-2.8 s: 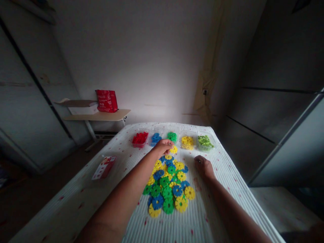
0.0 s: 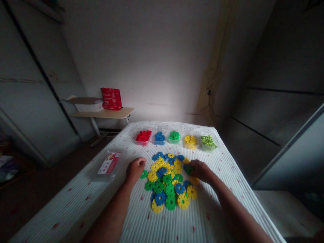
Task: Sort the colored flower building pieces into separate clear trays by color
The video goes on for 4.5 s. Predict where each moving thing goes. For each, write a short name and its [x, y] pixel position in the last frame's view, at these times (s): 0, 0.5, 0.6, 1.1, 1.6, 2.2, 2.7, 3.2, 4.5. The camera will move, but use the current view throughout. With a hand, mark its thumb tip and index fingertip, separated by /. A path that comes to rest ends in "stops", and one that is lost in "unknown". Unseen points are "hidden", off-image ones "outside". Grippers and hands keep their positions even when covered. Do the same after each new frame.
pile of mixed flower pieces: [170, 182] [170, 182] [170, 182] [170, 182] [170, 180] [173, 174] stops
green flower piece: [189, 169] [181, 137] [176, 135] hidden hidden hidden hidden hidden hidden
left hand: [143, 163]/[146, 161] [143, 163]/[146, 162] [143, 163]/[146, 162] [144, 164]/[147, 162] [159, 214]/[164, 174] [161, 176]/[165, 168] [152, 169]/[155, 169] [148, 167]/[150, 166] [148, 167]/[150, 167]
right hand: [193, 173]/[189, 167] [181, 141]/[181, 136] [180, 140]/[181, 135] [198, 164]/[197, 165] [190, 219]/[184, 183] [191, 164]/[190, 164] [194, 165]/[194, 162] [192, 162]/[192, 156] [181, 160]/[181, 155]

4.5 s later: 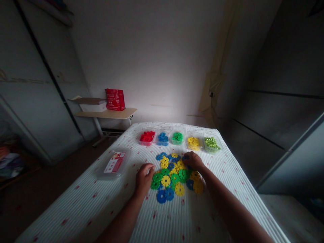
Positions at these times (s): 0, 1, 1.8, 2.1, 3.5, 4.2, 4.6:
yellow flower piece: [165, 163] [165, 163] [162, 162] [161, 162] [157, 161] [146, 157] [155, 160]
left hand: [153, 168]/[155, 167] [159, 169]/[162, 163] [162, 166]/[163, 158] [162, 167]/[162, 160] [157, 159]/[155, 158] [146, 153]/[144, 150] [157, 158]/[155, 156]
right hand: [185, 162]/[184, 156] [204, 163]/[201, 164] stops

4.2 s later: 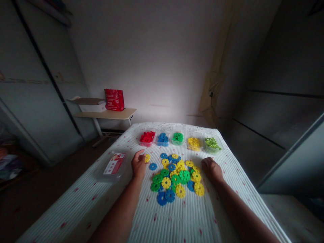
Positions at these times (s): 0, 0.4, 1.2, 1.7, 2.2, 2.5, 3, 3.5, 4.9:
yellow flower piece: [146, 158] [155, 161] hidden hidden hidden hidden hidden hidden hidden
blue flower piece: hidden hidden hidden hidden [171, 158] [171, 158] [171, 158] [171, 158] [164, 137]
left hand: [146, 154]/[144, 150] [157, 158]/[155, 157] [169, 148]/[170, 146] [149, 162]/[151, 161] stops
right hand: [204, 163]/[202, 166] [204, 162]/[202, 165] [204, 162]/[202, 165] [192, 157]/[189, 157] [177, 160]/[179, 157] [185, 157]/[184, 154] [179, 156]/[178, 156] [174, 159]/[172, 157] [202, 164]/[200, 165]

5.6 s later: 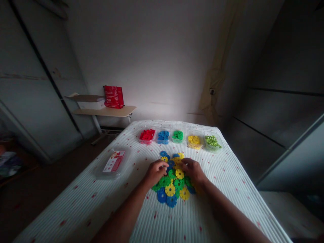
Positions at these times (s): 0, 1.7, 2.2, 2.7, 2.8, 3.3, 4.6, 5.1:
right hand: [181, 164]/[181, 164] [198, 161]/[195, 162] [198, 161]/[195, 162] [194, 191]/[189, 175] [192, 192]/[187, 176] [197, 167]/[193, 167] [201, 167]/[198, 168] [198, 168]/[196, 168]

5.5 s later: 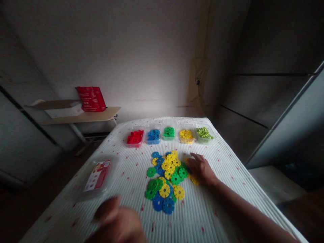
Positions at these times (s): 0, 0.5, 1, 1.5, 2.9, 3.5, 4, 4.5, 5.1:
right hand: [189, 164]/[186, 162] [183, 180]/[181, 172] [191, 177]/[188, 170] [184, 182]/[183, 175] [196, 155]/[194, 156] stops

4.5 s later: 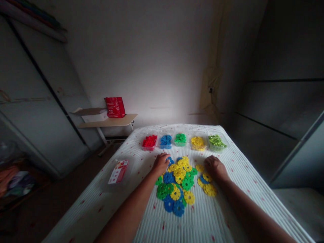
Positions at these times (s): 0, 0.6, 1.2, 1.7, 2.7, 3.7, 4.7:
pile of mixed flower pieces: [178, 184] [178, 184] [178, 184] [178, 184] [178, 184] [178, 184] [175, 190]
yellow flower piece: [200, 169] [200, 169] [200, 169] [200, 169] [210, 168] [202, 142] hidden
left hand: [168, 161]/[171, 156] [166, 164]/[170, 160] [164, 146]/[164, 145] [162, 152]/[163, 148] [156, 167]/[159, 166] [156, 167]/[159, 166] [169, 176]/[170, 178]
right hand: [207, 162]/[206, 165] [207, 162]/[206, 165] [207, 161]/[205, 165] [207, 162]/[206, 165] [209, 168]/[207, 164] [204, 143]/[205, 142] [190, 193]/[183, 188]

